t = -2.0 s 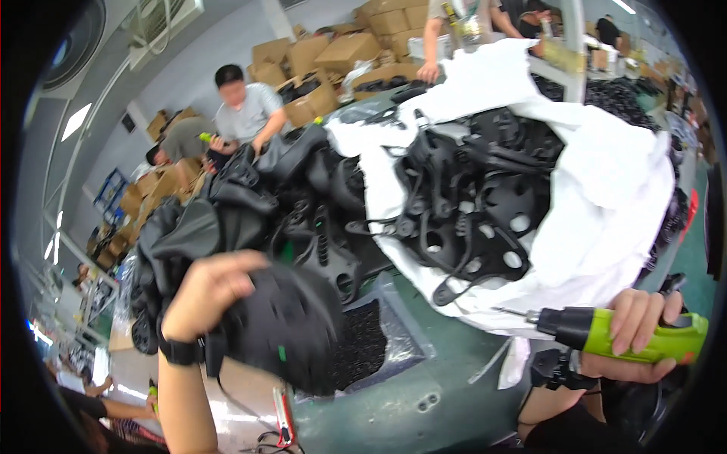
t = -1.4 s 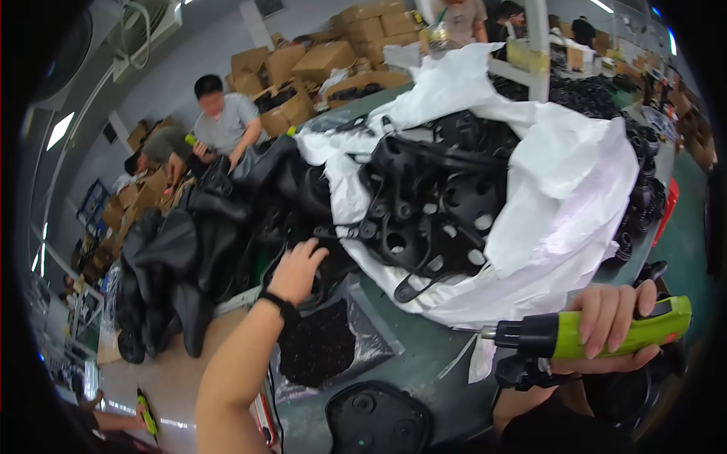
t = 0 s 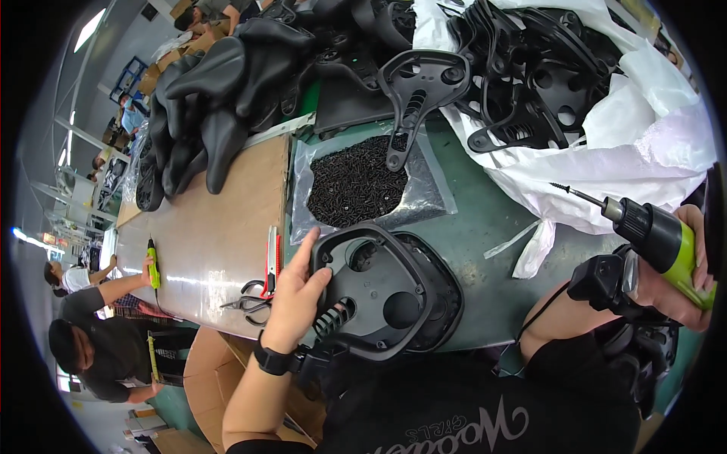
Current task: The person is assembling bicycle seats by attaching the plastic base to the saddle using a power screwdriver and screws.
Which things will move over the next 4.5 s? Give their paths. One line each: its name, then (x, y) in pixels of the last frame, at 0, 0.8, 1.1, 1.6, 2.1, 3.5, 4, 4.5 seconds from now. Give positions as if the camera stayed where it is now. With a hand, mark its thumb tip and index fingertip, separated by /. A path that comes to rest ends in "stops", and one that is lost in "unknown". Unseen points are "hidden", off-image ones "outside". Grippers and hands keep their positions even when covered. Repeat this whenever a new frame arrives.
green power screwdriver: (665, 244) (651, 239) (650, 234) (629, 299) (382, 334) (309, 307) (315, 343) hidden
black bicycle saddle: (415, 301) (415, 301) (415, 301) (466, 299) (448, 301) (434, 316) (436, 303) (454, 301)
black plastic seat base: (369, 293) (393, 296) (395, 295) (468, 296) (448, 298) (436, 313) (437, 300) (456, 298)
left hand: (332, 271)/(322, 228) (403, 350)/(404, 302) (389, 344)/(407, 307) (441, 341)/(471, 326) (377, 300)/(385, 282) (376, 299)/(393, 287) (380, 297)/(385, 291) (379, 172)/(379, 167)

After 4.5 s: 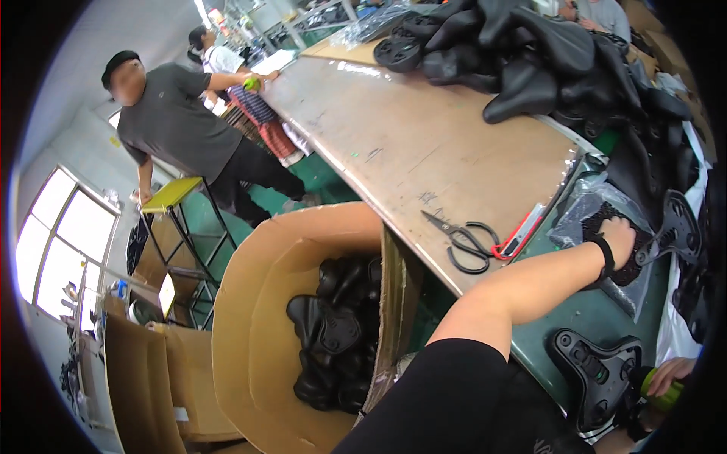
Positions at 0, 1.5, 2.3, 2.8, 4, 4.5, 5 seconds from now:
left hand: (622, 249)/(622, 244) (610, 376)/(608, 379) (596, 389)/(617, 386) (593, 393)/(614, 383) (629, 359)/(619, 374) (630, 368)/(621, 382) (633, 366)/(624, 377)

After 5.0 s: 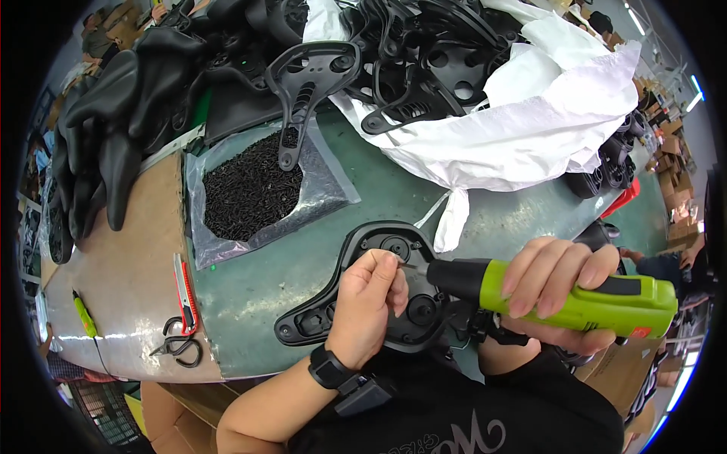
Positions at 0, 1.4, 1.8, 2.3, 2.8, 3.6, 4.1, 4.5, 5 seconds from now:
green power screwdriver: (551, 295) (543, 329) (568, 291) (523, 306) (471, 247) (414, 187) (454, 274) (438, 247) (527, 237)
left hand: (388, 255)/(396, 271) (396, 302)/(400, 301) (384, 299)/(388, 302) (370, 298)/(380, 305) (263, 222)/(256, 211) (387, 316)/(382, 314) (383, 305)/(380, 300) (375, 285)/(374, 280) (369, 296)/(373, 290)
right hand: (605, 355)/(599, 274) (508, 383)/(487, 331) (653, 309)/(622, 259) (613, 353)/(572, 291) (521, 332)/(446, 218) (395, 282)/(355, 215) (460, 361)/(386, 253) (381, 308)/(368, 213) (642, 226)/(564, 183)

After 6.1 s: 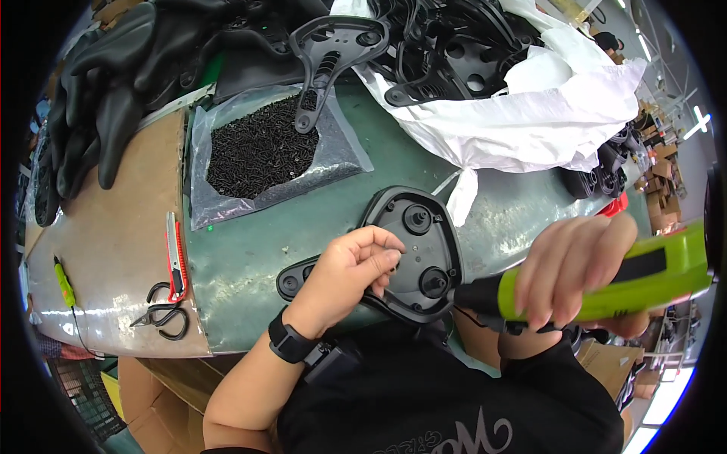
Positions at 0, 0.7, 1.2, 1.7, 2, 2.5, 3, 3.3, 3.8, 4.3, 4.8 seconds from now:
green power screwdriver: (591, 284) (547, 350) (524, 377) (542, 359) (576, 302) (556, 251) (528, 315) (584, 232) (604, 197) (594, 171) (597, 172)
black bicycle saddle: (395, 259) (395, 259) (395, 259) (395, 259) (395, 259) (395, 259) (395, 259) (395, 259) (397, 264) (272, 211) (141, 352)
black plastic seat base: (398, 257) (398, 257) (398, 257) (398, 257) (398, 257) (398, 257) (398, 257) (398, 257) (398, 263) (264, 207) (146, 348)
left hand: (398, 254)/(402, 252) (414, 264)/(403, 275) (406, 272)/(410, 275) (407, 279)/(408, 273) (397, 250)/(402, 252) (356, 242)/(369, 240) (363, 228)/(367, 221) (303, 152)/(314, 144) (369, 310)/(362, 230) (278, 290)/(191, 233) (194, 406)/(150, 404)
right hand: (639, 345)/(604, 278) (510, 415)/(481, 365) (465, 387)/(455, 370) (515, 416)/(481, 373) (621, 354)/(626, 296) (639, 292)/(610, 216) (536, 397)/(539, 336) (632, 295)/(626, 204) (650, 260)/(645, 181) (644, 241)/(642, 175) (643, 232)/(643, 174)

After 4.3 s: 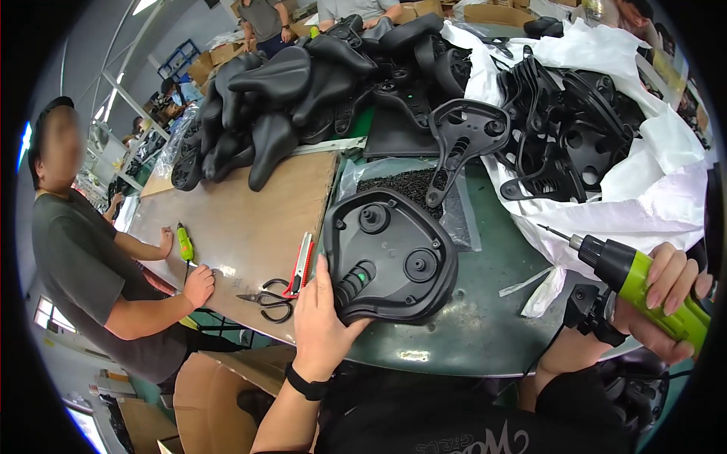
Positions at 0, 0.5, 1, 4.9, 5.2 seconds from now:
green power screwdriver: (647, 289) (654, 289) (668, 319) hidden (608, 306)
black bicycle saddle: (386, 263) (243, 316) hidden hidden hidden
black plastic seat base: (381, 259) (249, 315) hidden hidden hidden
left hand: (371, 319)/(322, 257) (260, 367)/(223, 350) (178, 399)/(180, 378) (234, 453)/(238, 445) (118, 103)/(135, 94)

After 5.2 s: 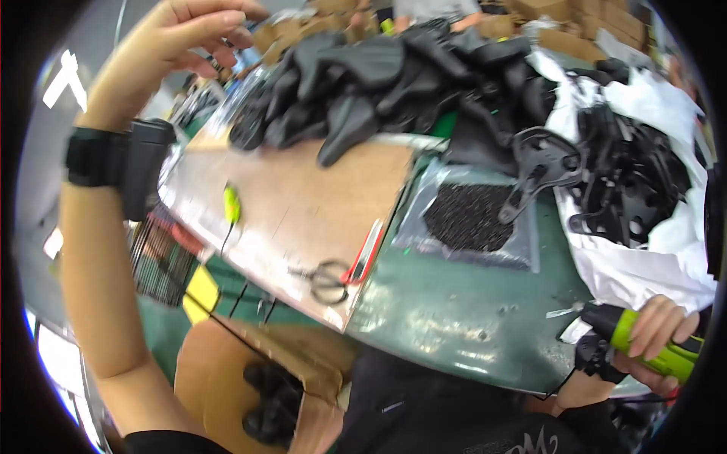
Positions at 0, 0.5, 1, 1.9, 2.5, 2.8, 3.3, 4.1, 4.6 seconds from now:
green power screwdriver: (642, 338) (611, 306) (597, 295) (615, 332) (643, 344) (635, 354) (604, 319) (432, 259) (404, 271)
black bicycle saddle: (349, 123) (356, 115) (323, 115) (494, 322) (494, 322) (494, 322) (494, 322) (476, 316) (467, 318)
black plastic seat base: (543, 165) (543, 165) (543, 165) (551, 168) (519, 265) (499, 318) (495, 317) (480, 316) (473, 318)
left hand: (242, 27)/(256, 26) (350, 144)/(332, 118) (325, 145)/(324, 134) (524, 194)/(521, 153) (464, 273)/(504, 258) (457, 332)/(492, 322) (464, 340)/(483, 311) (418, 299)/(435, 291) (422, 300)/(437, 293)

